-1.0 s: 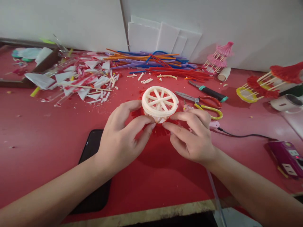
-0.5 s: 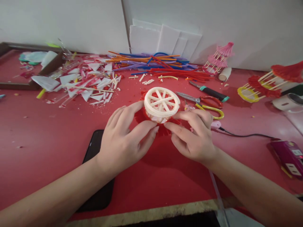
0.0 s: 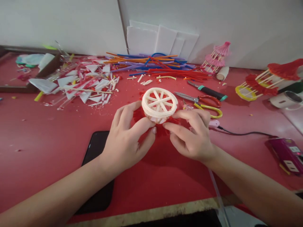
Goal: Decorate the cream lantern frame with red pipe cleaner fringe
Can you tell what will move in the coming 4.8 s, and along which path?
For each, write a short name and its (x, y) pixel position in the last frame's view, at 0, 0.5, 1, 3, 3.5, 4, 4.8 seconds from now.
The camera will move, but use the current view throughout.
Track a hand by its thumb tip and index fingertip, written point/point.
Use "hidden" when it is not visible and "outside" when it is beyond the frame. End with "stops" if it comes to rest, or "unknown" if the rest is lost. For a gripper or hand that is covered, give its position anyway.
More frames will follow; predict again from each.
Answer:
cream lantern frame with red fringe: (159, 112) (159, 111) (162, 112) (151, 129) (150, 127) (149, 126) (149, 122)
pink hot glue gun: (210, 122) (210, 122) (210, 122) (210, 122) (210, 122) (203, 121) (220, 128)
left hand: (150, 128)/(154, 125) (149, 127)/(154, 124) (154, 132)/(157, 125) (176, 118)/(182, 114) unknown
right hand: (173, 130)/(166, 126) (183, 120)/(181, 124) (173, 129)/(169, 129) (174, 127)/(180, 123) (174, 126)/(189, 120) (187, 126)/(193, 117) (215, 133)/(215, 131)

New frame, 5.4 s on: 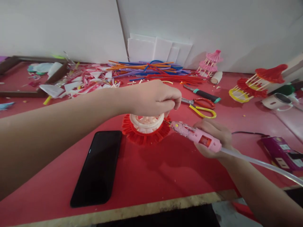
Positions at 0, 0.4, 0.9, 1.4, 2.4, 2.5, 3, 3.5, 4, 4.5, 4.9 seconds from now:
cream lantern frame with red fringe: (147, 124) (147, 124) (147, 124) (147, 124) (155, 115) (155, 115) (155, 116) (155, 116) (156, 116) (161, 114) (161, 113)
pink hot glue gun: (197, 136) (198, 135) (199, 136) (216, 130) (184, 124) stops
left hand: (171, 105)/(172, 112) (169, 105)/(173, 113) (168, 106)/(172, 114) (172, 96)/(174, 100) (144, 124)/(150, 90) (152, 130)/(146, 94) (158, 133)/(140, 107) (156, 132)/(141, 109) (153, 131)/(142, 111) unknown
right hand: (195, 137)/(194, 135) (195, 137)/(196, 136) (197, 138)/(198, 138) (207, 131)/(206, 125) (173, 123)/(174, 123) (169, 125)/(171, 124) (166, 126)/(167, 127) (166, 126)/(167, 126) (167, 127)/(166, 126) (168, 127)/(166, 126) (169, 130)/(167, 129)

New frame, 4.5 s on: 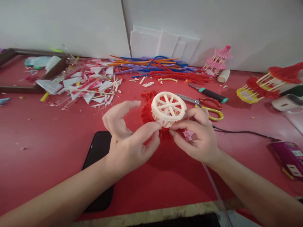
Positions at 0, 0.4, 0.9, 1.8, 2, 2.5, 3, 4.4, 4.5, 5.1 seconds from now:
cream lantern frame with red fringe: (166, 114) (166, 113) (166, 113) (165, 113) (165, 113) (165, 113) (165, 113) (158, 113) stops
pink hot glue gun: (190, 132) (190, 132) (190, 132) (190, 132) (190, 132) (190, 132) (190, 132) (212, 128) (217, 129) (221, 126)
right hand: (174, 129)/(171, 129) (174, 132)/(172, 131) (174, 133)/(172, 131) (175, 131)/(172, 130) (174, 131)/(172, 129) (175, 132)/(171, 129) (175, 132)/(171, 129) (227, 124)/(207, 117) (226, 124)/(208, 115) (168, 134)/(168, 119)

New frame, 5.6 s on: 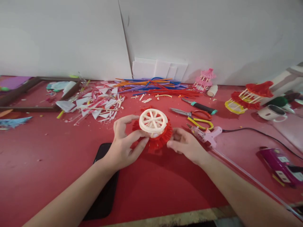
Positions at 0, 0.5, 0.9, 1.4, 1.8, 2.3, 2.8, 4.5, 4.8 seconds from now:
cream lantern frame with red fringe: (153, 127) (153, 127) (154, 128) (157, 128) (155, 128) (156, 128) (154, 134) (150, 132) (150, 132)
left hand: (143, 138)/(148, 136) (143, 138)/(147, 137) (143, 137)/(146, 137) (147, 143)/(151, 136) (147, 141)/(149, 139) (148, 139)/(150, 140) (149, 148)/(146, 146) (148, 148)/(152, 146) (147, 149)/(153, 150)
right hand: (167, 142)/(168, 139) (190, 124)/(184, 129) (180, 129)/(178, 129) (169, 140)/(163, 137) (170, 142)/(162, 139) (167, 146)/(160, 142) (167, 143)/(164, 139) (159, 144)/(159, 142) (159, 144)/(159, 142)

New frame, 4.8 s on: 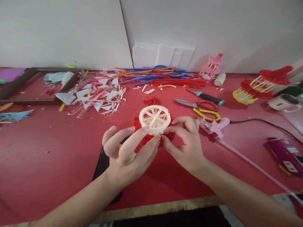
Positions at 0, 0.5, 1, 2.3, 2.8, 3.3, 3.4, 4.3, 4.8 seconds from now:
left hand: (153, 140)/(159, 141) (153, 138)/(159, 135) (152, 135)/(160, 132) (153, 136)/(159, 132) (154, 134)/(159, 131) (152, 136)/(159, 134) (149, 136)/(157, 134) (168, 138)/(147, 102) (151, 134)/(141, 112)
right hand: (165, 135)/(165, 133) (167, 136)/(164, 133) (176, 138)/(170, 133) (171, 140)/(166, 133) (170, 141)/(165, 134) (183, 127)/(180, 128) (192, 121)/(190, 126) (219, 105)/(220, 109) (150, 48)/(155, 61)

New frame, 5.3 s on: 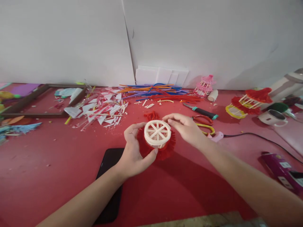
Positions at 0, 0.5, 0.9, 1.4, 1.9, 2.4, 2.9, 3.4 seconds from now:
cream lantern frame with red fringe: (158, 137) (155, 135) (156, 129) (160, 130) (162, 127) (158, 131) (161, 133) (161, 134)
left hand: (155, 149)/(143, 126) (157, 150)/(139, 125) (158, 147)/(136, 123) (155, 140)/(141, 124) (148, 132)/(153, 130) (156, 140)/(157, 126) (160, 142)/(156, 127) (160, 142)/(156, 127)
right hand: (166, 120)/(162, 120) (171, 140)/(171, 132) (174, 136)/(174, 133) (169, 143)/(167, 139) (172, 137)/(168, 136) (174, 143)/(173, 139) (168, 154)/(164, 155) (167, 152)/(165, 154)

